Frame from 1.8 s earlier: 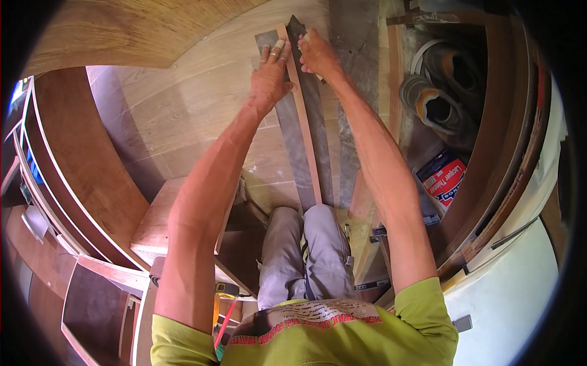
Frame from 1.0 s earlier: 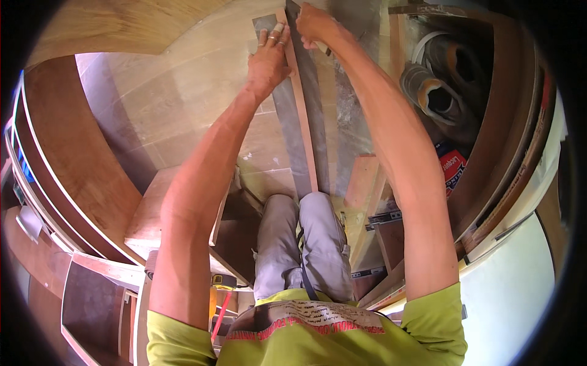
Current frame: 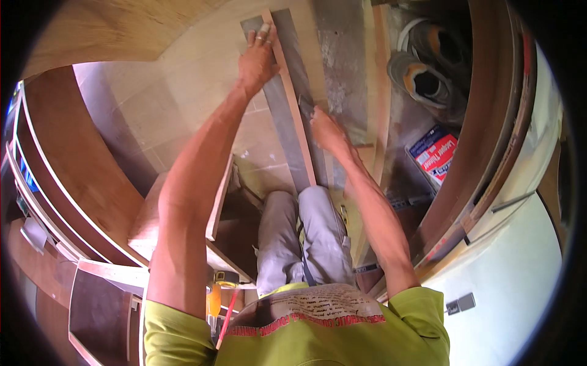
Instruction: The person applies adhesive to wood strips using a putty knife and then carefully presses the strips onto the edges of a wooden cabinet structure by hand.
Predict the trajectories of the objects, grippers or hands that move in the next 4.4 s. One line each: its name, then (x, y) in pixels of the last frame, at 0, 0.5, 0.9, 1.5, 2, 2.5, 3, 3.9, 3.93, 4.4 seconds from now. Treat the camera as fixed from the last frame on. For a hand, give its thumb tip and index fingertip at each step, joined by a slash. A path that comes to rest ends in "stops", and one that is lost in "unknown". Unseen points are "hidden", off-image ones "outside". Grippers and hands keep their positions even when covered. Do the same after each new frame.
putty knife with dark blade and pale handle: (313, 115) (294, 28) (291, 26) (297, 58) (313, 132) (302, 35) (292, 25) (301, 68) (304, 76) (317, 129)
right hand: (314, 119)/(316, 113) (287, 25)/(291, 22) (286, 22)/(288, 22) (294, 60)/(297, 59) (312, 137)/(316, 127) (299, 32)/(300, 35) (286, 20)/(289, 23) (299, 69)/(300, 66) (302, 77)/(303, 73) (315, 131)/(317, 121)

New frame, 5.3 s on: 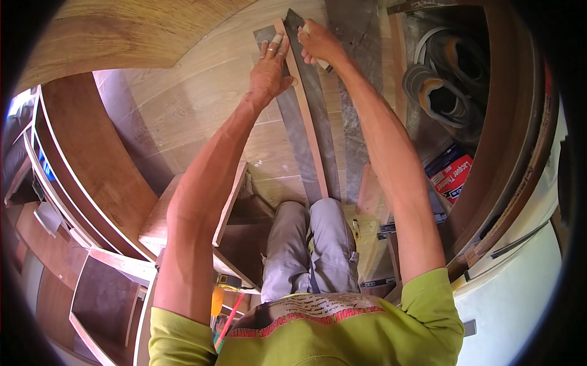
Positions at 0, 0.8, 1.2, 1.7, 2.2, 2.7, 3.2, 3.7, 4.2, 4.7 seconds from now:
putty knife with dark blade and pale handle: (304, 36) (326, 118) (356, 136) (380, 123) (380, 123) (380, 123) (380, 123) (381, 124) (364, 124) (320, 84)
right hand: (299, 32)/(301, 32) (324, 121)/(326, 113) (351, 135)/(353, 133) (319, 61)/(328, 45) (304, 28)/(312, 25) (307, 44)/(314, 34) (318, 51)/(321, 44) (376, 127)/(393, 117) (362, 121)/(370, 120) (320, 86)/(324, 73)

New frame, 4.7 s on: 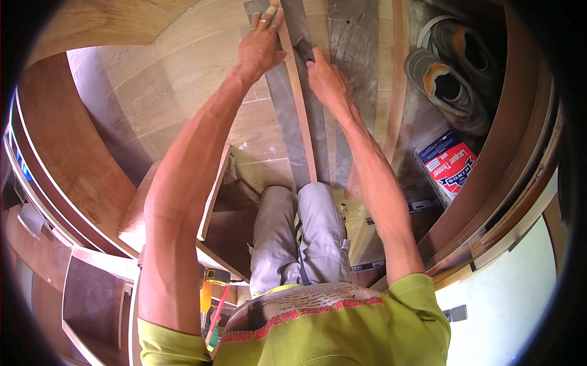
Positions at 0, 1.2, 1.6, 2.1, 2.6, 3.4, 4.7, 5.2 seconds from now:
putty knife with dark blade and pale handle: (313, 62) (323, 96) (310, 66) (320, 141) (313, 58) (324, 147) (369, 115) (369, 115)
right hand: (312, 64)/(317, 51) (320, 96)/(326, 85) (308, 65)/(311, 54) (319, 145)/(323, 135) (310, 56)/(314, 47) (321, 148)/(325, 141) (312, 86)/(316, 84) (325, 122)/(330, 117)

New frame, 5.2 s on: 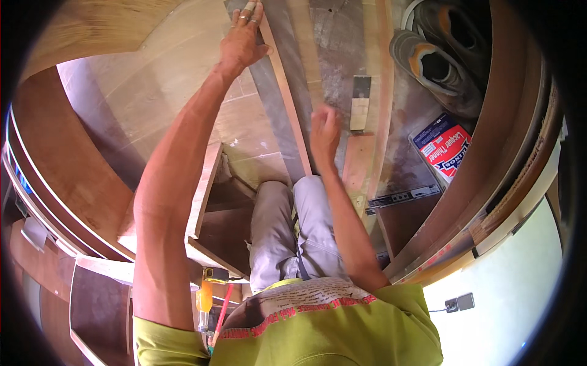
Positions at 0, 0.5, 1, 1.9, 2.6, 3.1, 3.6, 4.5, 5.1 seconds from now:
putty knife with dark blade and pale handle: (360, 103) (360, 103) (360, 103) (344, 98) (310, 113) (316, 144) (314, 114) (323, 130) (315, 135)
left hand: (265, 48)/(257, 4) (265, 41)/outside (289, 127)/(287, 100) (293, 135)/(290, 102) (296, 143)/(293, 105) stops
right hand: (315, 114)/(320, 107) (301, 134)/(303, 135) (298, 125)/(300, 125) (339, 99)/(348, 94) (308, 108)/(310, 105) (317, 145)/(318, 139) (314, 113)/(315, 111) (322, 131)/(321, 129) (315, 133)/(318, 132)

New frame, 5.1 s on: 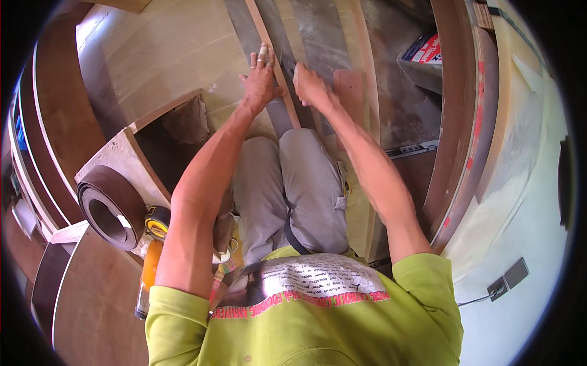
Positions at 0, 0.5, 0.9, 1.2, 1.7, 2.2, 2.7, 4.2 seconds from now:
putty knife with dark blade and pale handle: (296, 76) (300, 87) (293, 72) (309, 117) (351, 66) stops
right hand: (297, 79)/(301, 79) (307, 92)/(306, 92) (298, 76)/(297, 75) (312, 121)/(314, 122) (328, 66)/(336, 52) (290, 56)/(298, 51) (300, 59)/(302, 56) (482, 230)/(495, 230)

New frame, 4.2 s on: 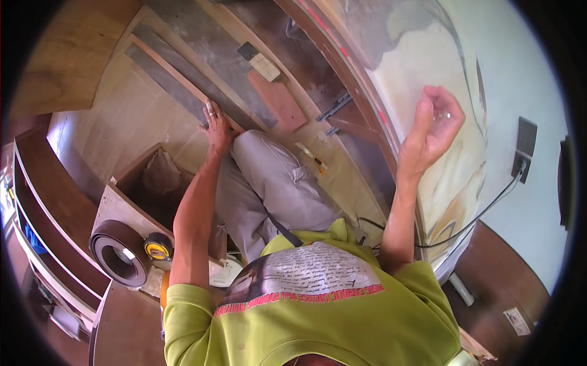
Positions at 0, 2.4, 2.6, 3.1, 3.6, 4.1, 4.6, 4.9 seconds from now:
putty knife with dark blade and pale handle: (260, 61) (260, 61) (260, 61) (260, 61) (249, 58) (235, 82) (255, 97) (249, 99)
left hand: (239, 132)/(214, 101) (232, 126)/(224, 111) (236, 127)/(230, 116) (248, 139)/(228, 118) (251, 139)/(232, 120) stops

